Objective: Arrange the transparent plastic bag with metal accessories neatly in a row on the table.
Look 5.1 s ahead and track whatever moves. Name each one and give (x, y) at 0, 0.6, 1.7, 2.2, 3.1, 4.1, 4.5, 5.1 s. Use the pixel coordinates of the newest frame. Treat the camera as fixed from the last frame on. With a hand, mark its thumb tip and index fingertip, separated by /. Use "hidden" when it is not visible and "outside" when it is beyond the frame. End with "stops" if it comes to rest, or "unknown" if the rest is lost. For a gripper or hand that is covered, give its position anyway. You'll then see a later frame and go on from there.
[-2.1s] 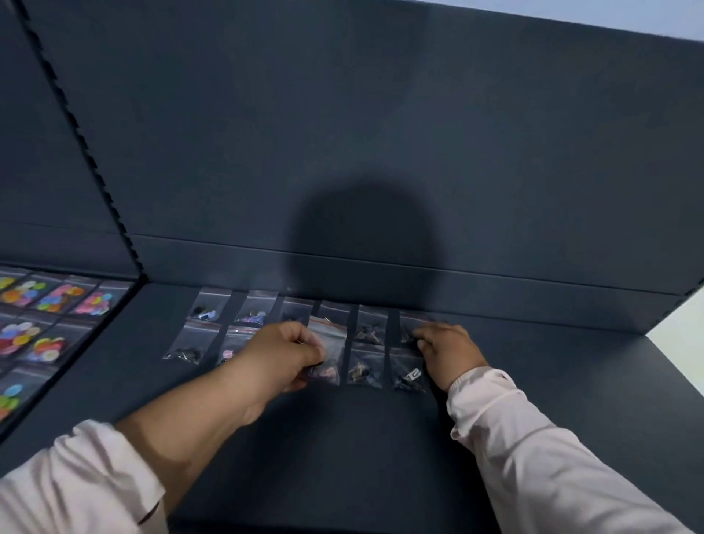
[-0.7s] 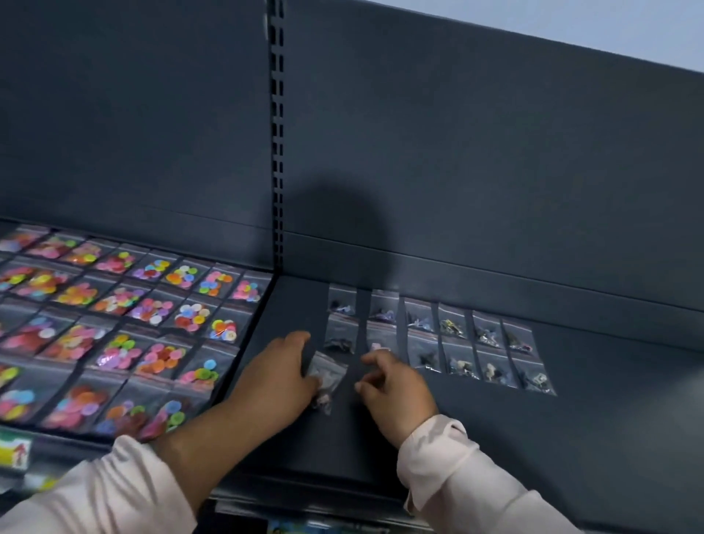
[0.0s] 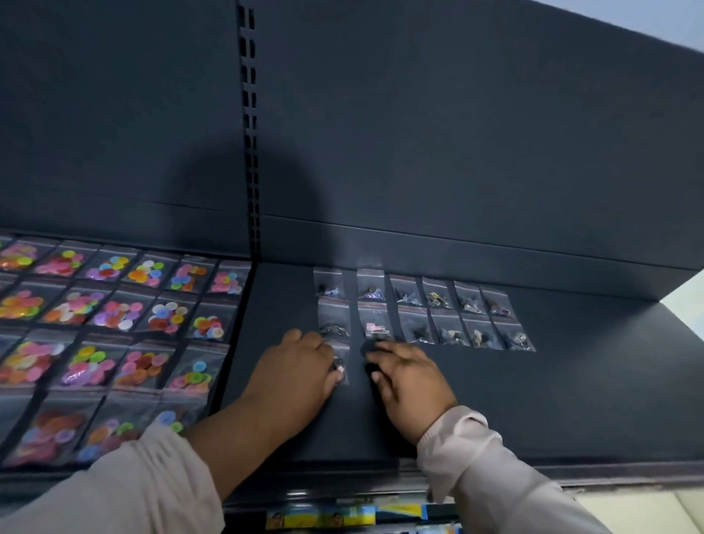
left hand: (345, 366)/(331, 353) (278, 350)/(261, 323) outside outside outside outside outside outside
right hand: (377, 374)/(365, 355) (327, 351)/(310, 325) outside outside outside outside outside (27, 524)/outside

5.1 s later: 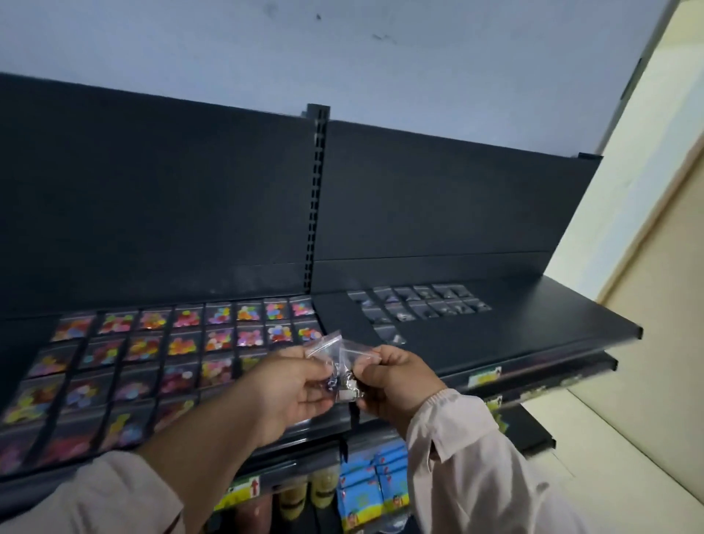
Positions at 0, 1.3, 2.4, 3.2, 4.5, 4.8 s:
clear zip bag of dark metal clips: (326, 359) (429, 330) (414, 333) stops
clear zip bag of silver metal clips: (352, 372) (450, 331) (441, 329) hidden hidden hidden
left hand: (332, 374)/(333, 366) (437, 331)/(436, 318) (439, 369)/(432, 350) (408, 330)/(397, 316) outside outside
right hand: (351, 370)/(362, 368) (448, 341)/(448, 327) (448, 333)/(439, 337) (426, 303)/(412, 300) outside outside

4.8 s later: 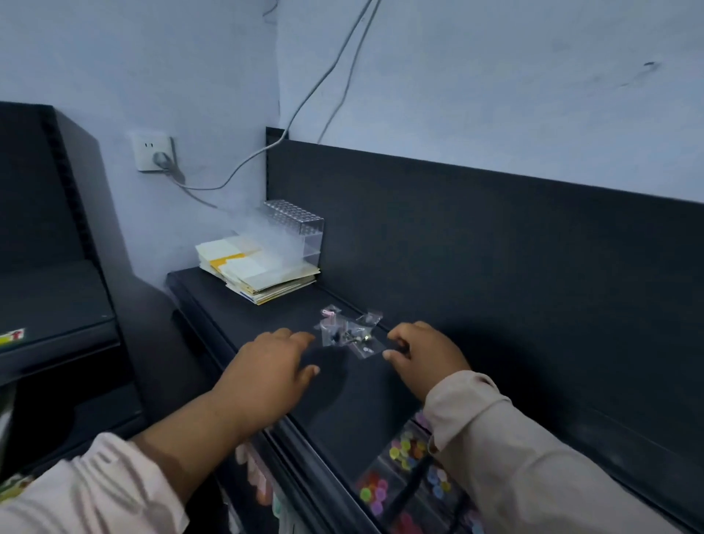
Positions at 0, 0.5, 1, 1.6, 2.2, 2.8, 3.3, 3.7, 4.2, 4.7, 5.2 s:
clear red-striped zip bag of metal accessories: hidden hidden (354, 319) (347, 296) (365, 314) outside hidden hidden hidden hidden hidden
clear zip bag of small metal accessories: hidden hidden (359, 347) (365, 351) (386, 340) outside hidden hidden hidden hidden hidden
left hand: (320, 362)/(316, 331) (332, 323)/(335, 309) (353, 336)/(359, 327) (351, 306)/(355, 305) (379, 326)/(378, 324) outside unknown
right hand: (384, 349)/(386, 338) (367, 339)/(374, 334) (360, 349)/(367, 342) (369, 349)/(376, 350) (383, 354)/(393, 336) outside unknown

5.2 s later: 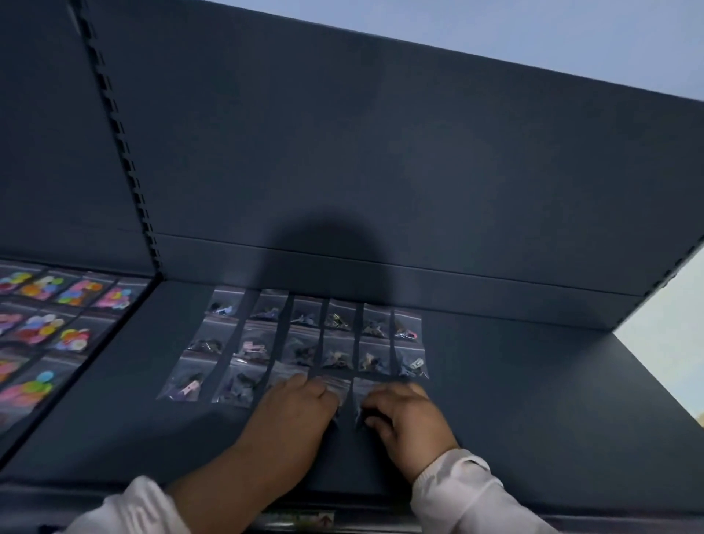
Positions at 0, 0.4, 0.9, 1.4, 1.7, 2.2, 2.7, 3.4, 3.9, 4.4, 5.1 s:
left hand: (298, 455)/(322, 433) (311, 444)/(330, 423) (226, 387)/(231, 366) outside outside unknown
right hand: (365, 418)/(358, 411) (364, 410)/(358, 409) (303, 342)/(299, 326) outside outside outside outside outside outside outside outside

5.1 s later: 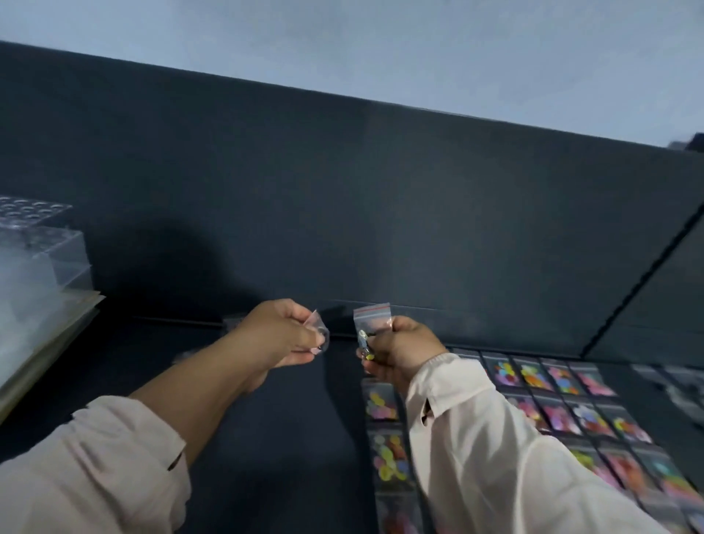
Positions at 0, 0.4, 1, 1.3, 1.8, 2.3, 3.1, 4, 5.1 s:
clear zip bag of metal clips with a bright pink piece: (316, 331) (540, 423) outside outside outside outside outside outside outside
clear zip bag of metal clips with a yellow piece: (372, 331) (647, 457) outside outside outside outside outside outside outside
left hand: (323, 343)/(318, 326) (562, 455)/(564, 439) outside outside outside outside outside outside outside
right hand: (365, 344)/(366, 327) (614, 452)/(632, 446) outside outside outside outside outside outside outside

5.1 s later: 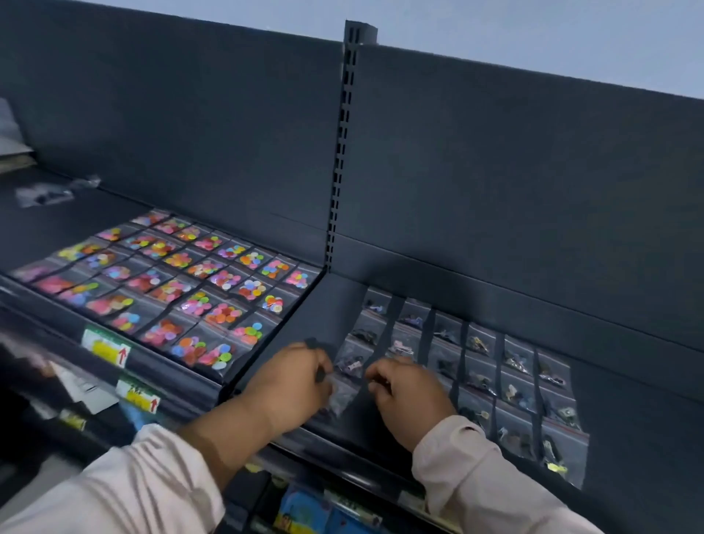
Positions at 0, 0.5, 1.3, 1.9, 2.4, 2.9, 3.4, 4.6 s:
clear zip bag of dark metal accessories: (44, 195) (44, 195) (44, 195) (44, 195) (44, 195) (35, 189) (36, 177) (134, 308)
clear zip bag of metal clips with a white piece: (88, 182) (88, 182) (88, 182) (88, 182) (88, 182) (86, 179) (70, 174) (165, 384)
left hand: (332, 380)/(334, 368) (139, 319)/(142, 291) outside outside (14, 176)/(17, 176) (33, 188)/(23, 183) (31, 172)/(24, 163) (100, 319)/(140, 296)
right hand: (372, 377)/(362, 371) (242, 312)/(244, 298) outside (31, 157)/(41, 155) (49, 177)/(62, 175) (58, 184)/(74, 179) (63, 174)/(62, 169) (130, 378)/(101, 378)

